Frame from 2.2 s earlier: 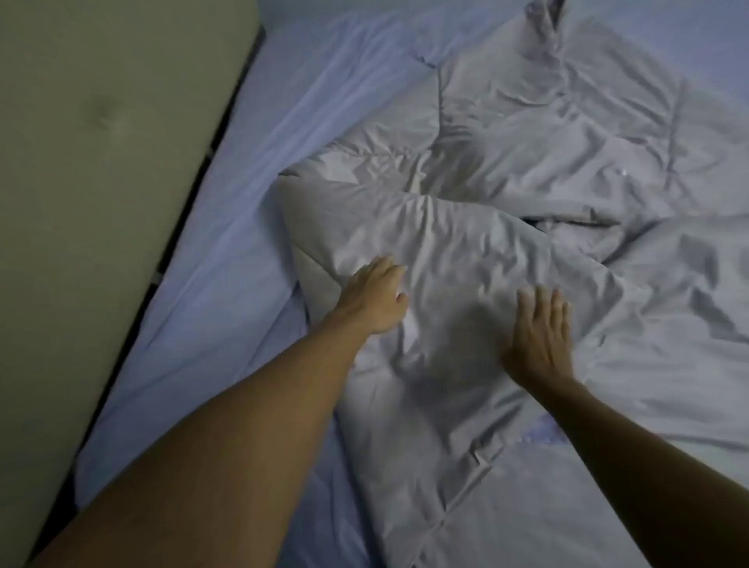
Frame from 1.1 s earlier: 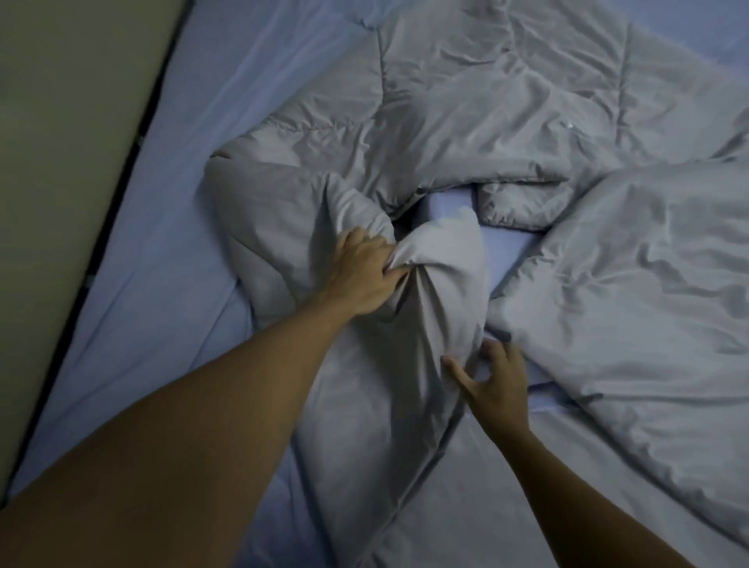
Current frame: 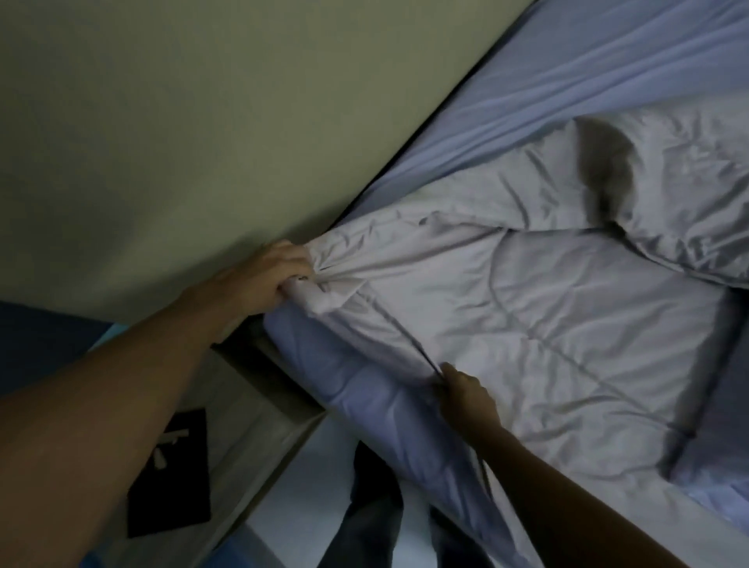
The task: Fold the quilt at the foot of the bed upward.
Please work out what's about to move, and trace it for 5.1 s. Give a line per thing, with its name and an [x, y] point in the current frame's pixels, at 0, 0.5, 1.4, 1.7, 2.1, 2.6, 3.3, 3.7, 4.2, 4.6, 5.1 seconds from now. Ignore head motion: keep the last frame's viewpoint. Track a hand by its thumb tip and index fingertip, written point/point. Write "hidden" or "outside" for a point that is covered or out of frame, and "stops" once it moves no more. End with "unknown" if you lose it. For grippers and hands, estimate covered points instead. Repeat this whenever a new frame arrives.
gray quilt: [585, 316] [503, 321] outside outside outside outside outside outside outside outside outside
left hand: [295, 288]/[308, 283] [279, 318]/[295, 302] [469, 370]/[468, 331] [732, 560]/[706, 484] outside outside outside outside outside outside outside
right hand: [437, 386]/[438, 376] [365, 431]/[361, 389] [557, 443]/[559, 399] outside outside outside outside outside outside outside outside

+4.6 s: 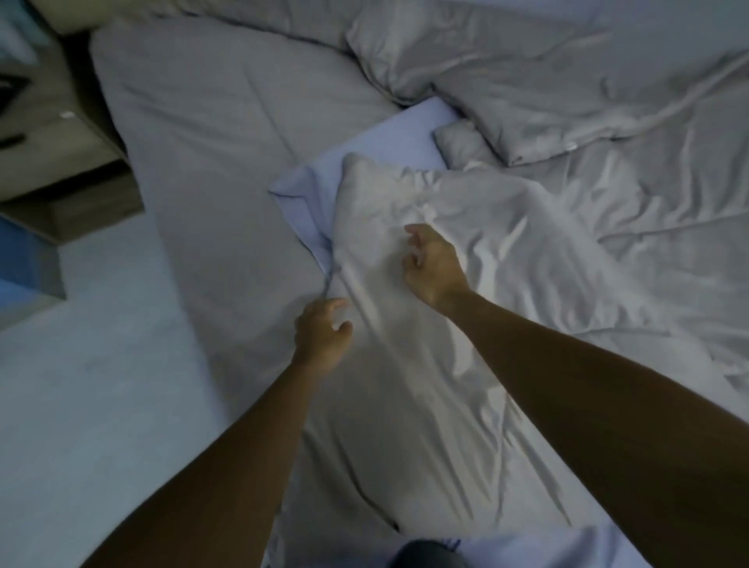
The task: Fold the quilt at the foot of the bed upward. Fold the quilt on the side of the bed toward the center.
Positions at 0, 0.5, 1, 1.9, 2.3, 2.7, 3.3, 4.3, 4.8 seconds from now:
gray quilt: [439, 211] [426, 207] [481, 234] [456, 413] [493, 549] outside [437, 279] stops
left hand: [350, 326]/[347, 309] [352, 353]/[327, 327] [354, 415]/[345, 387] outside outside outside outside outside outside
right hand: [413, 261]/[406, 235] [372, 230]/[363, 171] [403, 319]/[420, 305] outside outside outside outside outside outside

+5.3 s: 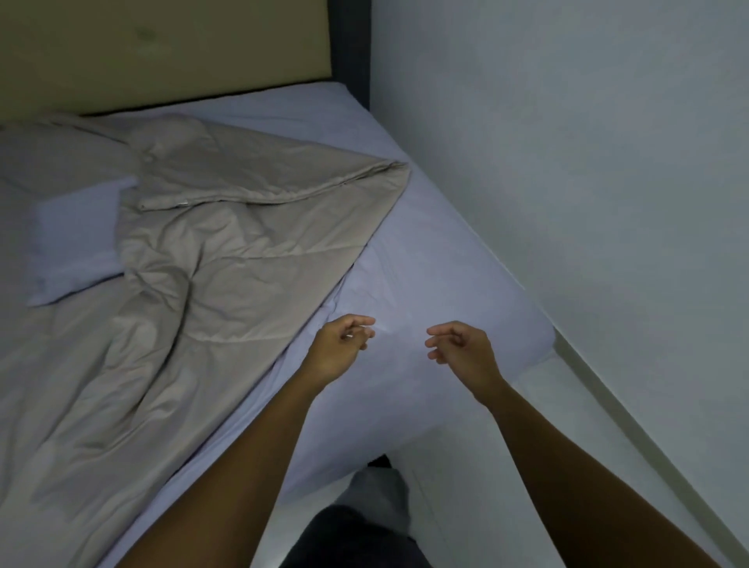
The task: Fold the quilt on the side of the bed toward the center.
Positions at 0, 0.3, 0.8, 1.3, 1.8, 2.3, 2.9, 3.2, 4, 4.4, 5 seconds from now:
gray quilt: [152, 293] [152, 293] [152, 293] [152, 293] [188, 287] [190, 298] [184, 292] [174, 288] [242, 288] [316, 300] [229, 298]
left hand: [366, 332]/[375, 324] [334, 269]/[342, 262] [243, 250]/[250, 240] [188, 250]/[171, 259] [191, 281]/[164, 290] [226, 312]/[209, 316] [225, 290]/[218, 293] [249, 291]/[248, 287] [434, 324]/[408, 308] [520, 362]/[499, 355] [544, 388]/[530, 381]
right hand: [441, 343]/[431, 339] [403, 270]/[394, 268] [309, 231]/[298, 230] [238, 236]/[231, 238] [225, 241]/[214, 243] [185, 239]/[150, 229] [220, 226]/[223, 216] [283, 212]/[284, 204] [476, 263]/[468, 262] [582, 328]/[560, 322] [634, 370]/[603, 358]

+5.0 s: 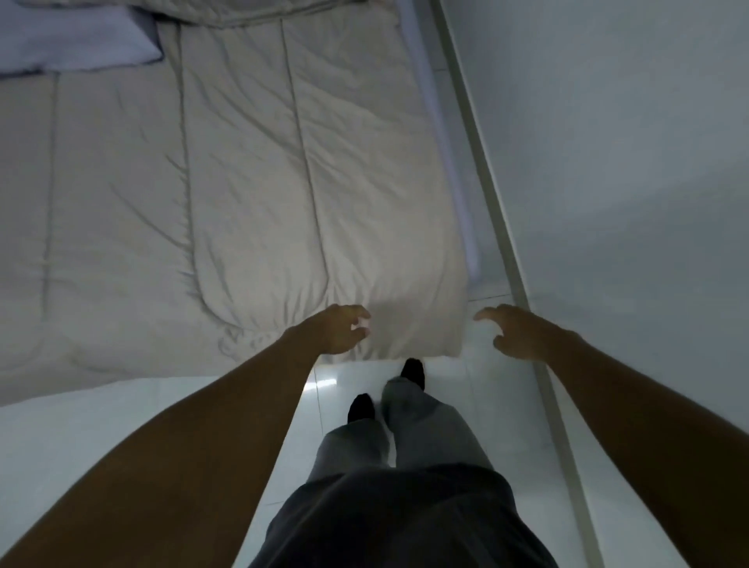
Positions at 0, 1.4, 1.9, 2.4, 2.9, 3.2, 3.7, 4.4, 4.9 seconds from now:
gray quilt: [211, 176] [211, 176] [211, 176] [211, 176] [211, 176] [211, 176] [211, 176] [211, 176] outside
left hand: [368, 331]/[368, 318] [504, 29]/[492, 25] outside outside outside outside outside outside outside/[214, 7]
right hand: [500, 341]/[478, 317] [573, 9]/[555, 13] outside outside outside outside outside outside outside

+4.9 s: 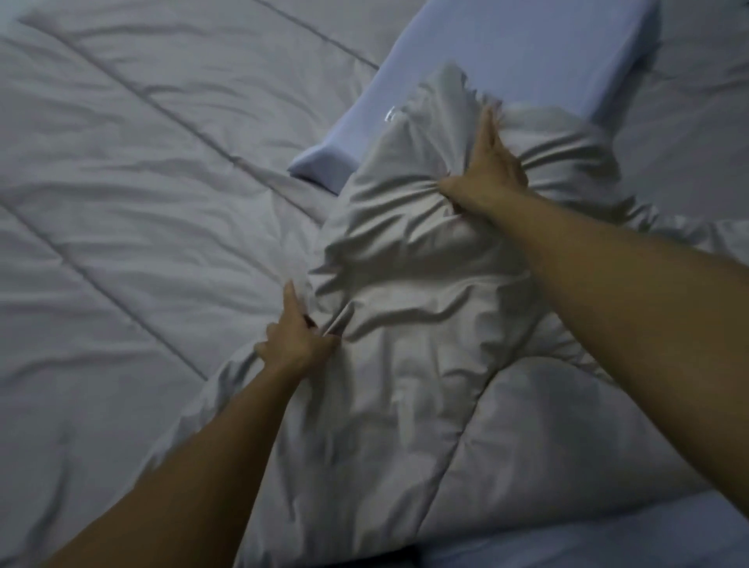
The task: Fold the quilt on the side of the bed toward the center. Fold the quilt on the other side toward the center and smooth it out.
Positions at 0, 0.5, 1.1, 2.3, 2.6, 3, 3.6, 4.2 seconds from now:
gray quilt: [339, 240] [342, 252] [318, 373] outside outside outside outside outside
left hand: [342, 337]/[294, 285] [316, 476]/[318, 450] outside outside outside outside outside outside
right hand: [443, 180]/[490, 104] [471, 347]/[471, 323] outside outside outside outside outside outside

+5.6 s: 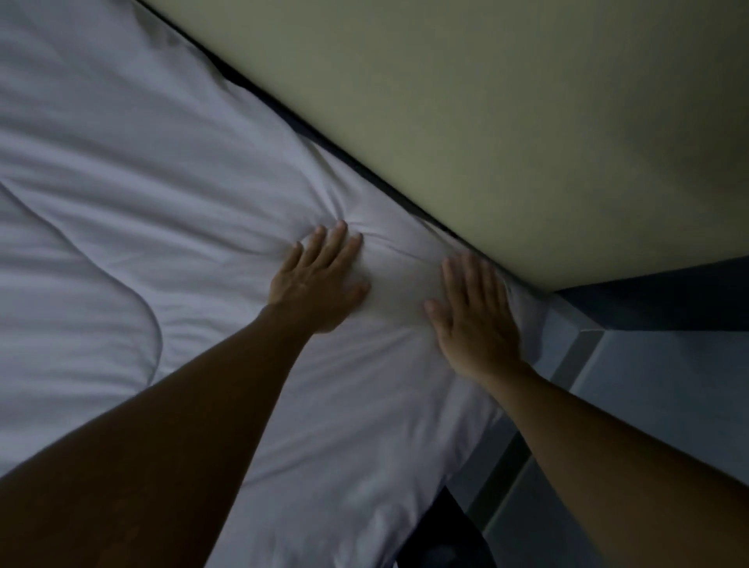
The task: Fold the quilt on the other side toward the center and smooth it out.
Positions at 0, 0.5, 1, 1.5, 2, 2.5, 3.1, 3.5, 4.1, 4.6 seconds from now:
gray quilt: [193, 275] outside outside outside outside outside outside outside outside outside
left hand: [368, 280]/[354, 229] [311, 342]/[294, 301] outside unknown
right hand: [432, 303]/[454, 261] [399, 356]/[394, 306] outside outside unknown

